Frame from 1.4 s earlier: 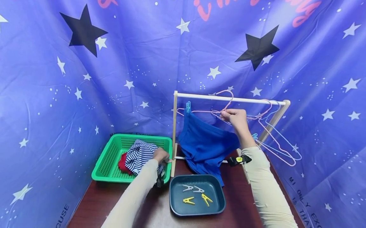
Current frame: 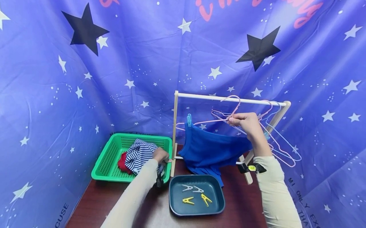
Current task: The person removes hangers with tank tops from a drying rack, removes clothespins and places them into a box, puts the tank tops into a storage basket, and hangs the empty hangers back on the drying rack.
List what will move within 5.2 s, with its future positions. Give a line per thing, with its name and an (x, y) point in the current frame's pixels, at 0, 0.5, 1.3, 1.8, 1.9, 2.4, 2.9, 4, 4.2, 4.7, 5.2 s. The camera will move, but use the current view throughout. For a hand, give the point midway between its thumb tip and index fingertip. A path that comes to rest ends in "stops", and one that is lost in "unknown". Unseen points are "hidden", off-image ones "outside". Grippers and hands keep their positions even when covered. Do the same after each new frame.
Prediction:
pink wire hanger: (227, 122) (222, 131) (215, 139) (212, 142) (212, 142) (211, 143) stops
blue tank top: (213, 149) (209, 156) (206, 161) (205, 162) (205, 162) (204, 162) stops
blue clothespin: (189, 120) (186, 129) (182, 137) (181, 140) (181, 140) (180, 141) (180, 142) (179, 145) stops
blue clothespin: (267, 136) (259, 145) (251, 154) (248, 154) (247, 154) (246, 154) stops
left hand: (170, 160) (169, 160) (169, 160) (169, 160) (169, 160) (170, 161) (174, 145) (183, 141) stops
right hand: (234, 118) (229, 128) (221, 137) (219, 139) (218, 140) (217, 140) (217, 141) stops

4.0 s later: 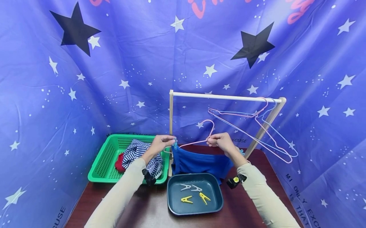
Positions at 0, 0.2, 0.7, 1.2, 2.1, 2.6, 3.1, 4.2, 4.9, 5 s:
blue clothespin: (176, 144) (176, 144) (175, 145) (174, 145) (174, 146) (174, 146) (173, 145) (175, 147) (185, 157) (187, 159)
left hand: (180, 140) (180, 141) (179, 141) (179, 140) (179, 141) (179, 141) (178, 140) (180, 141) (192, 152) (193, 154)

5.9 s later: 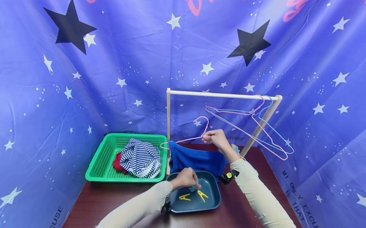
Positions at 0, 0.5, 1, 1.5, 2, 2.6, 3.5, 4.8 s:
pink wire hanger: (202, 139) (201, 139) (201, 140) (198, 141) (193, 143) (190, 142) (186, 145) (182, 147)
blue tank top: (198, 160) (198, 159) (198, 159) (197, 160) (195, 162) (192, 161) (189, 161) (188, 159)
blue clothespin: (194, 188) (194, 196) hidden hidden hidden hidden hidden (192, 199)
blue clothespin: (236, 148) (235, 148) (235, 148) (230, 155) (226, 162) hidden hidden hidden
left hand: (202, 187) (203, 196) (202, 197) (202, 197) (202, 197) (202, 197) (202, 197) (218, 172)
right hand: (207, 136) (207, 136) (206, 138) (203, 139) (199, 143) (194, 141) (190, 143) (184, 146)

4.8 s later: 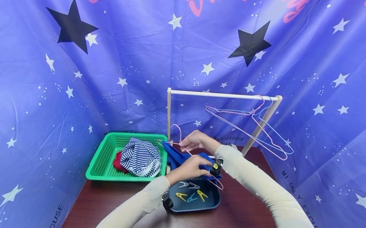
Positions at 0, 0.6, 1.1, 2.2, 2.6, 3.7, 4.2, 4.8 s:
left hand: (217, 171) (215, 175) (215, 176) (213, 175) (213, 171) (212, 169) (212, 166) (210, 164)

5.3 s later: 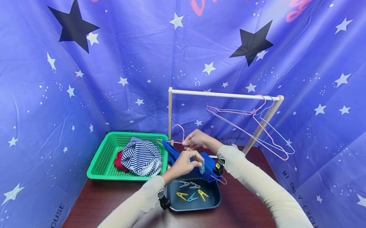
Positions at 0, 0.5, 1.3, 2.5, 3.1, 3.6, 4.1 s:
pink wire hanger: (184, 146) (185, 144) (188, 142) (190, 140) (193, 140) stops
blue clothespin: (202, 168) (199, 163) (194, 158) (191, 172) (189, 183) (191, 186) (189, 187)
left hand: (208, 163) (205, 160) (200, 159) (196, 174) (194, 185) (195, 188) (194, 188)
right hand: (187, 145) (189, 143) (192, 140) (195, 137) (197, 138) stops

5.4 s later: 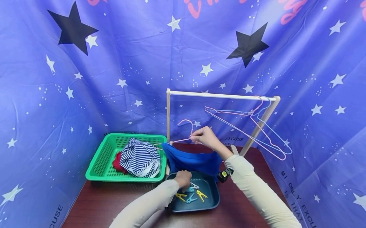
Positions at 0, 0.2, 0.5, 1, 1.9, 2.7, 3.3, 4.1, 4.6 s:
pink wire hanger: (190, 141) (190, 141) (190, 141) (189, 142) (189, 141) (196, 137) (200, 136) (201, 134) (202, 135)
right hand: (195, 138) (194, 138) (194, 139) (194, 139) (193, 139) (200, 134) (204, 132) (206, 130) (208, 130)

